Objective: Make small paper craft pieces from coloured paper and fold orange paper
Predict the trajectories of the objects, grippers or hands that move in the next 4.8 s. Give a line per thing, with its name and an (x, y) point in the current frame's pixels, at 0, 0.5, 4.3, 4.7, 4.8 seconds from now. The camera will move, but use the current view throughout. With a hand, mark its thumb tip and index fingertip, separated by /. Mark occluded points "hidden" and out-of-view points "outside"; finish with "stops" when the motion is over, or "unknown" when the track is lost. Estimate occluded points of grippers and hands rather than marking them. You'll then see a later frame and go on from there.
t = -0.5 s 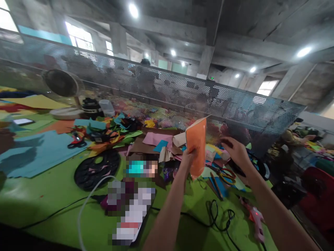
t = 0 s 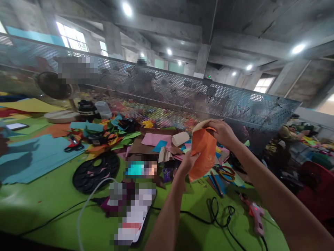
orange paper pack in clear plastic sleeve: (202, 152) (208, 148) stops
orange paper sheet: hidden hidden hidden (285, 211) (274, 204)
left hand: (203, 153)/(202, 152) (205, 156)/(203, 154) (211, 192)/(224, 192) (199, 199)/(207, 187) (190, 206)/(196, 190)
right hand: (207, 130)/(202, 129) (205, 131)/(210, 134) unknown

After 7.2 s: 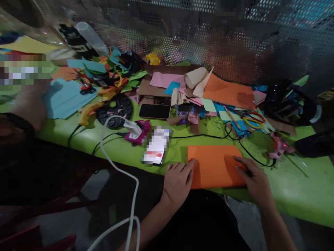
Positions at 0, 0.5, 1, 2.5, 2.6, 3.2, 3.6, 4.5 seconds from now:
left hand: (189, 169)/(195, 160) (190, 168)/(195, 158) (191, 167)/(195, 157) (194, 167)/(196, 156) (197, 169)/(196, 156) (199, 175)/(218, 172) (209, 190)/(224, 182) (194, 188)/(212, 182)
right hand: (237, 166)/(234, 158) (236, 165)/(232, 157) (238, 165)/(232, 160) (239, 167)/(235, 164) (239, 167)/(235, 162) (240, 168)/(234, 162) (243, 172)/(243, 159) (235, 197)/(236, 178)

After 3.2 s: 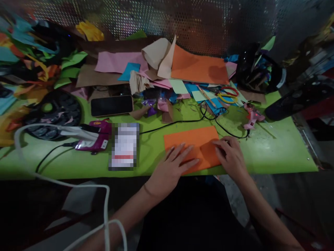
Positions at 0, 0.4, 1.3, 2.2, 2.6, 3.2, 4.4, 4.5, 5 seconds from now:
orange paper sheet: (193, 149) (195, 150) (194, 151) (206, 156) (199, 158) (206, 143) (189, 149) (190, 147) (191, 144)
left hand: (179, 166)/(198, 158) (192, 176)/(204, 166) (178, 179)/(193, 170) (179, 175)/(187, 166) (178, 172)/(171, 140) (187, 129)/(191, 124) (187, 130)/(189, 120) (187, 136)/(191, 122) (193, 162)/(198, 146)
right hand: (218, 148)/(212, 144) (220, 152)/(219, 139) (217, 175)/(215, 158) (210, 175)/(201, 170) (225, 167)/(220, 164) (233, 134)/(234, 131) (213, 146)/(218, 149) (214, 146)/(220, 150) (216, 151)/(218, 139)

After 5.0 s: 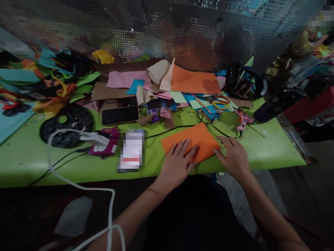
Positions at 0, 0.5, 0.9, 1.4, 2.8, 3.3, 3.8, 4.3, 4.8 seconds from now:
left hand: (194, 162)/(198, 147) (195, 162)/(198, 146) (192, 162)/(196, 148) (198, 168)/(206, 152) (199, 178)/(211, 157) (198, 178)/(211, 157) (204, 177)/(211, 157) stops
right hand: (214, 150)/(215, 140) (207, 173)/(202, 157) (221, 166)/(220, 150) (243, 141)/(244, 135) (212, 97)/(208, 96) (212, 93)/(208, 89) (209, 84)/(208, 84) (184, 101)/(179, 96) (194, 107)/(190, 104)

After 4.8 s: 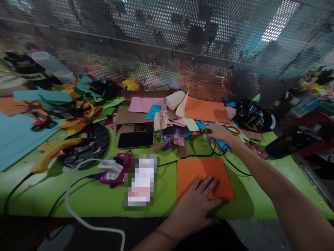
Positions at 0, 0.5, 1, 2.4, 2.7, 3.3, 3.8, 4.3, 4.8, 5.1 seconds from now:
blue utility knife: hidden hidden hidden (258, 155) (265, 191) (268, 206) (264, 214) (263, 218) stops
left hand: (221, 224)/(229, 199) (222, 226)/(230, 199) (221, 226)/(229, 198) (227, 215)/(227, 195) (223, 190)/(223, 178) (227, 195)/(228, 177) (227, 195)/(228, 177) unknown
right hand: (206, 135)/(203, 131) (193, 124)/(188, 114) (202, 113)/(197, 110) (265, 162)/(254, 148) (271, 204)/(263, 186) (282, 218)/(266, 201) (275, 228)/(259, 206) (274, 229)/(257, 208) (270, 226)/(257, 206) (268, 226)/(256, 205)

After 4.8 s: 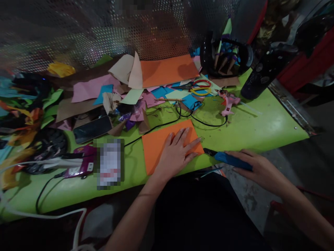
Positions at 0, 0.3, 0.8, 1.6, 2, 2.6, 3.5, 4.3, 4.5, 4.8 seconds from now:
blue utility knife: (229, 160) (228, 161) (224, 162) (215, 169) (214, 170) (197, 176) (183, 183) (125, 45) (135, 103) (134, 111)
right hand: (235, 166)/(226, 153) (233, 166)/(224, 153) (229, 168)/(220, 154) (220, 173)/(212, 159) (218, 174)/(210, 160) (203, 181)/(194, 167) (188, 187)/(180, 173) (141, 83)/(133, 42) (137, 107)/(131, 97) (140, 113)/(136, 107)

